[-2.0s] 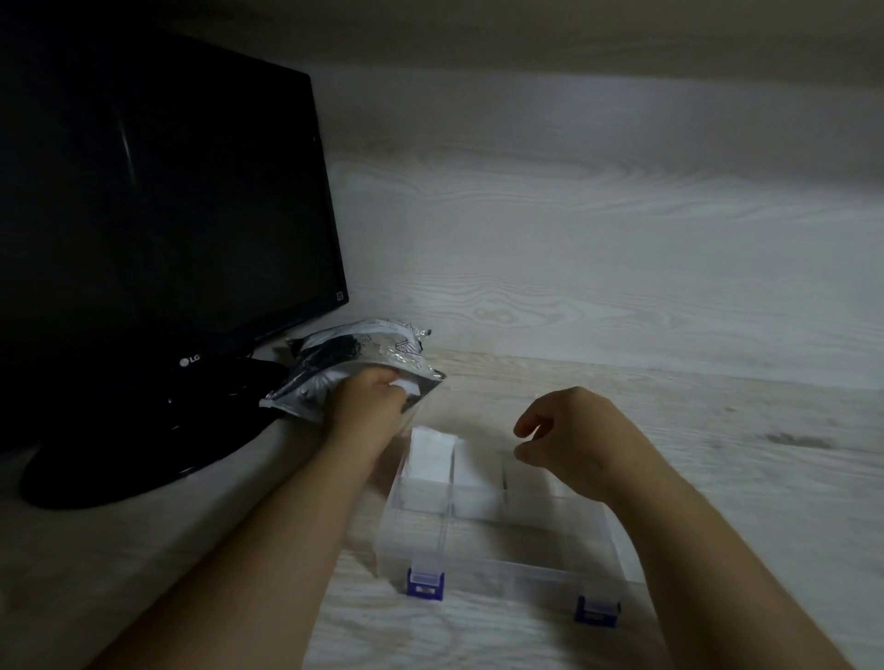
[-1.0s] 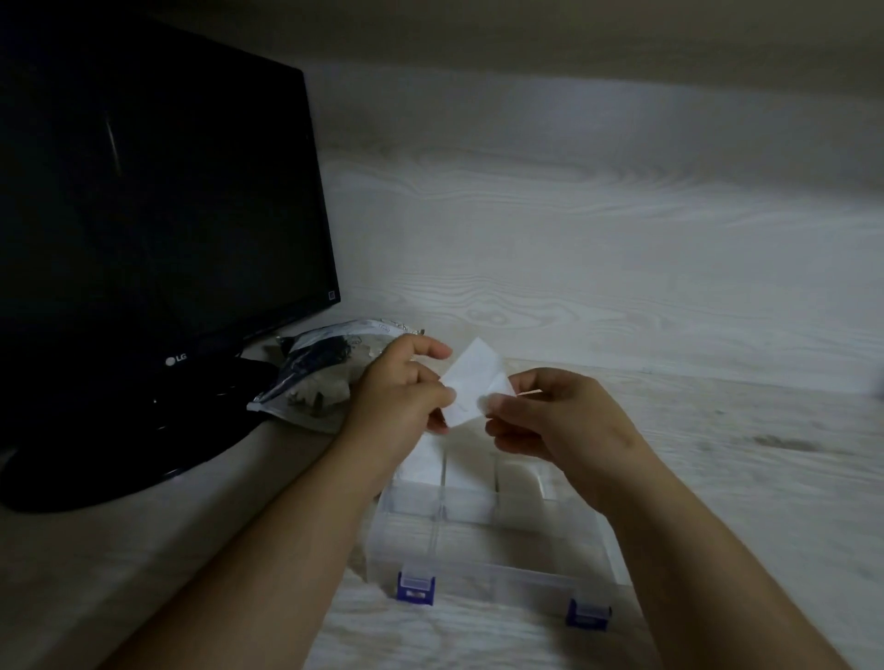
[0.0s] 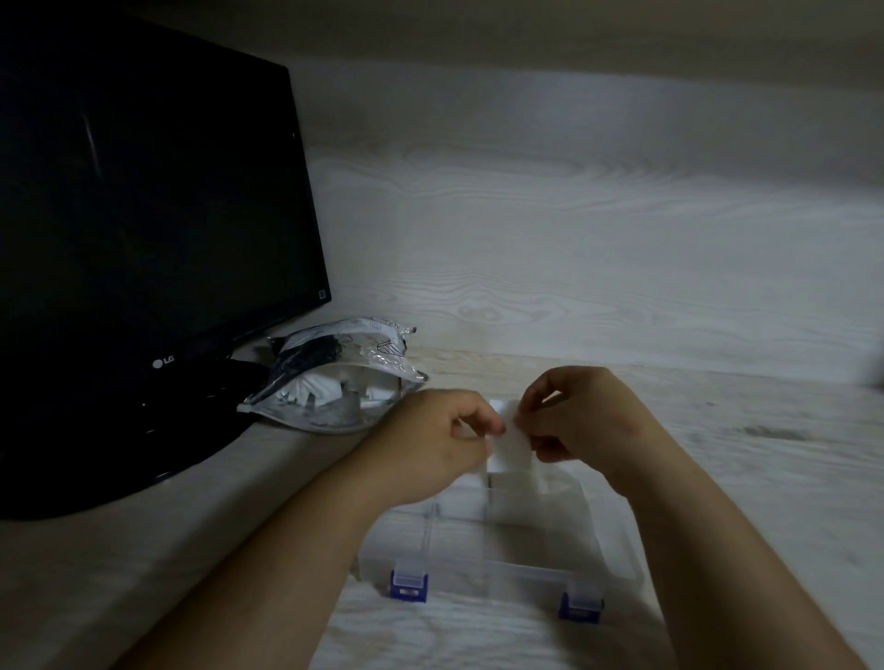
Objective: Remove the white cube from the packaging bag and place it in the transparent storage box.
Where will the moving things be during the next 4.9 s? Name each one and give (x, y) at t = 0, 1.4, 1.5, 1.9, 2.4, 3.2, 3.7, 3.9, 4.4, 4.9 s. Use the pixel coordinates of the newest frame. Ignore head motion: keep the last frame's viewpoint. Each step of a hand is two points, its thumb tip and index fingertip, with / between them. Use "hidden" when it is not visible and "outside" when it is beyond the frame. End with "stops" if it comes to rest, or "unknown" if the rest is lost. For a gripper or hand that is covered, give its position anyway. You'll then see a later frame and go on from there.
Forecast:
white square pad: (508, 437) (509, 482) stops
white square pad: hidden hidden hidden hidden hidden hidden hidden (385, 391) (404, 380) (477, 395)
left hand: (488, 440)/(507, 430) (494, 463)/(506, 451) (453, 423)/(478, 417) (379, 409)/(397, 404) (388, 416)/(392, 394) (385, 428)/(386, 381) (383, 431)/(388, 382) (373, 400)/(380, 378) (384, 379)/(386, 373) (452, 395)/(452, 390)
right hand: (524, 423)/(525, 420) (516, 466)/(516, 467) (532, 441)/(525, 453) (507, 422)/(499, 431) (499, 423)/(496, 430) (493, 429)/(492, 429) (491, 431)/(491, 432) (493, 428)/(492, 430) (495, 423)/(492, 427) (494, 400)/(508, 398)

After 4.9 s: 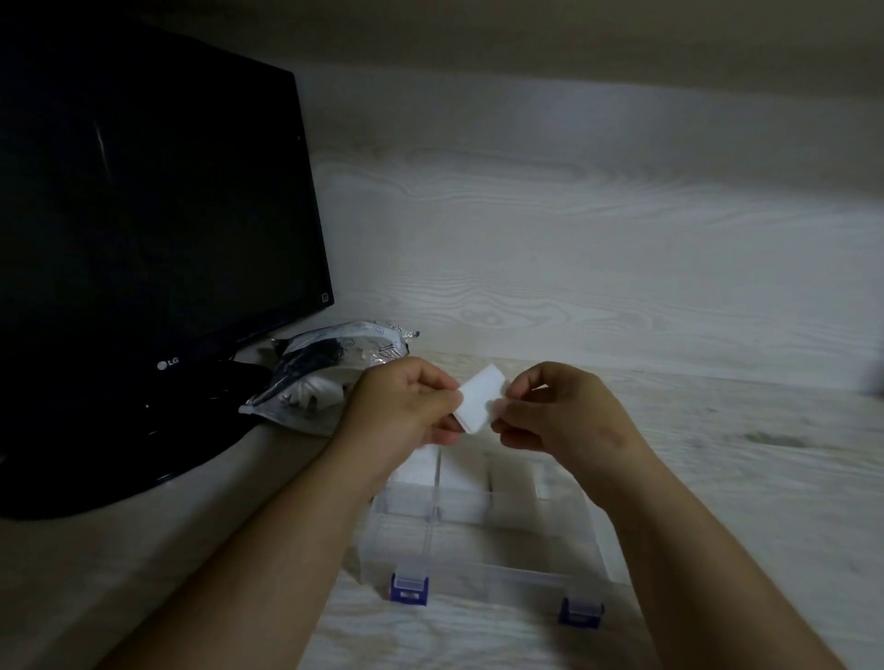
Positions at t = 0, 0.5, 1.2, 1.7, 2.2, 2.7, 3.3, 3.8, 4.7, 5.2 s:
white square pad: (479, 399) (499, 422) (513, 479) (515, 489) (514, 492) (514, 492) (514, 492) (514, 492) (514, 492) hidden
white square pad: hidden hidden hidden hidden hidden hidden hidden (378, 390) (499, 405) (515, 466)
left hand: (454, 399)/(454, 394) (472, 427)/(480, 417) (504, 475)/(513, 478) (514, 492)/(507, 494) (387, 408)/(399, 416) (380, 417)/(385, 390) (376, 411)/(384, 386) (361, 396)/(368, 375) (476, 424)/(487, 411) (481, 454)/(512, 455)
right hand: (496, 405)/(510, 402) (518, 412)/(523, 410) (523, 482)/(516, 478) (532, 489)/(510, 478) (525, 443)/(504, 439) (515, 439)/(500, 433) (509, 440)/(500, 433) (507, 438)/(497, 431) (515, 413)/(522, 400) (525, 459)/(520, 454)

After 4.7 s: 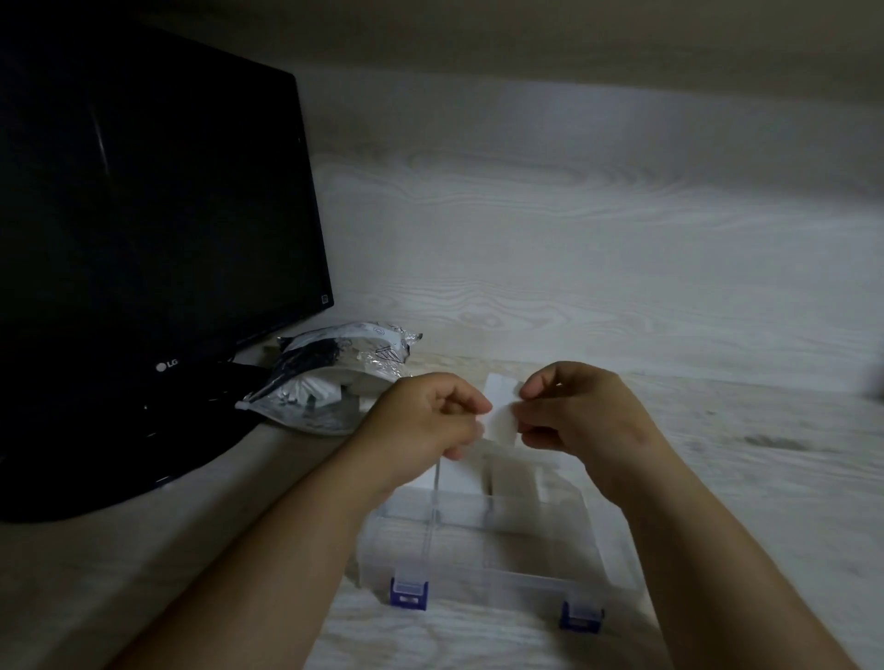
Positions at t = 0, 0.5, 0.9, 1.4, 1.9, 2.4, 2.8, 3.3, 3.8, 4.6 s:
white square pad: (500, 407) (515, 469) (511, 486) (516, 494) stops
white square pad: hidden hidden hidden hidden hidden hidden hidden hidden (388, 396) (490, 398)
left hand: (476, 426)/(487, 414) (481, 457)/(512, 458) (485, 476)/(511, 478) (485, 479)/(517, 489) (434, 421)/(470, 421) (361, 408)/(350, 385) (349, 404)/(334, 389) (354, 414)/(339, 381) (364, 391)/(369, 391) (461, 419)/(453, 406)
right hand: (516, 415)/(523, 403) (526, 462)/(520, 457) (523, 480)/(514, 475) (528, 489)/(515, 484) (525, 456)/(508, 454) (511, 445)/(502, 446) (506, 447)/(499, 445) (502, 444)/(499, 446) (501, 436)/(498, 442) (508, 396)/(526, 391)

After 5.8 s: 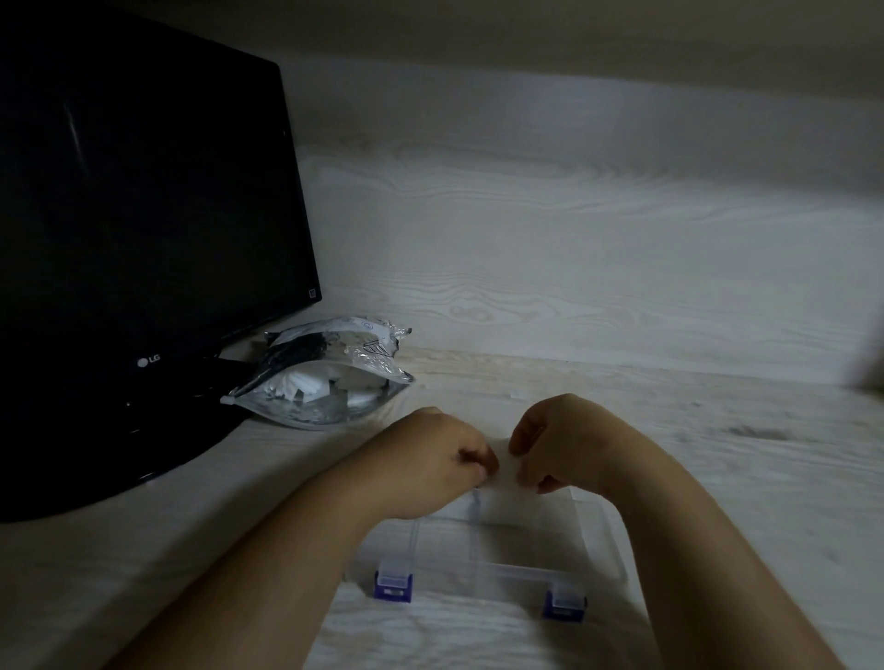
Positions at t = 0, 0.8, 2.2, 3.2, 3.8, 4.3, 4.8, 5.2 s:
left hand: (485, 466)/(503, 464) (478, 474)/(507, 482) (339, 389)/(344, 379) (340, 393)/(311, 370) (340, 394)/(315, 374) (347, 402)/(326, 388) (356, 411)/(337, 391) (365, 413)/(341, 387)
right hand: (528, 482)/(513, 463) (525, 488)/(504, 474) (496, 437)/(492, 443) stops

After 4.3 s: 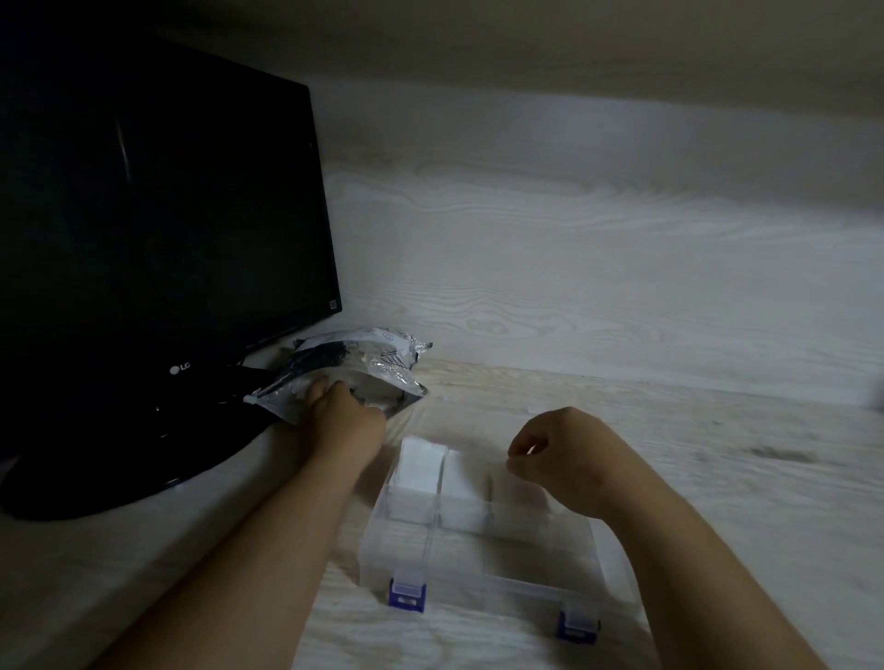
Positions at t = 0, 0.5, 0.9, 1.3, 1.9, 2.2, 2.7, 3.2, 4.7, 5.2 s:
white square pad: hidden hidden hidden hidden hidden hidden hidden (384, 394) (484, 421) (486, 413)
left hand: (366, 412)/(346, 397) (374, 421)/(356, 401) (384, 424)/(361, 397) (377, 413)/(353, 385) (384, 415)/(348, 386) (384, 412)/(348, 390) (382, 417)/(354, 386) (368, 404)/(379, 400) (472, 413)/(449, 412) (475, 404)/(454, 403)
right hand: (510, 453)/(506, 456) (509, 455)/(506, 459) (509, 455)/(506, 460) (507, 457)/(504, 462) (506, 457)/(504, 465) (505, 457)/(503, 465) (508, 458)/(504, 467) (506, 457)/(502, 466) (507, 420)/(498, 420) (494, 409)/(516, 404)

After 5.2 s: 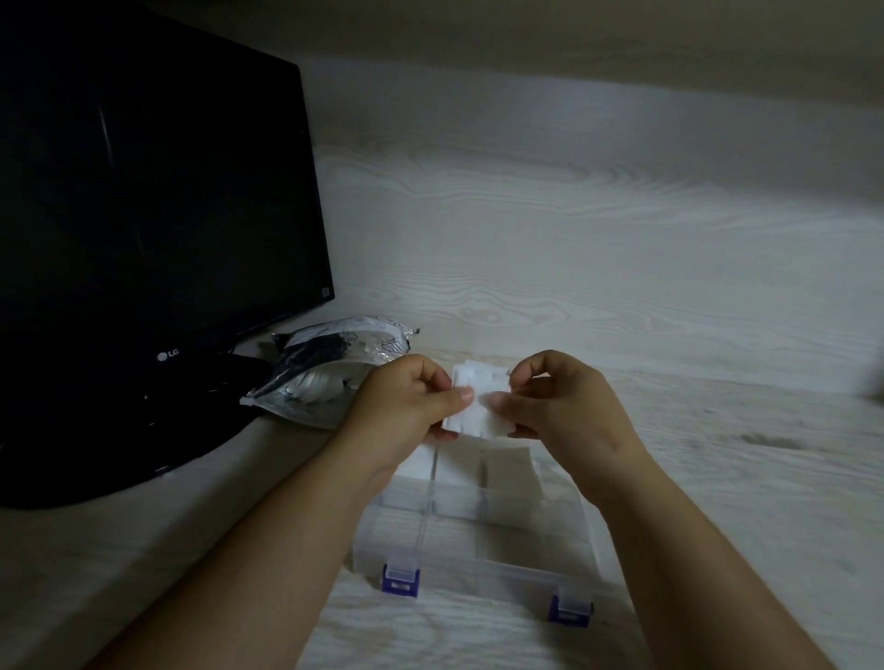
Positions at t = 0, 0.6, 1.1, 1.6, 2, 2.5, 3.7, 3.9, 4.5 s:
white square pad: (481, 399) (510, 452) (509, 478) stops
left hand: (469, 391)/(449, 390) (488, 432)/(498, 432) (499, 468)/(499, 444) (505, 480)/(503, 446) (455, 410)/(457, 415) (363, 414)/(345, 386) (368, 419)/(342, 395) (371, 420)/(334, 393) (368, 409)/(338, 399)
right hand: (489, 396)/(511, 391) (513, 449)/(521, 439) (528, 487)/(519, 465) (523, 498)/(515, 478) (522, 436)/(517, 441) (508, 422)/(509, 433) (498, 426)/(506, 440) stops

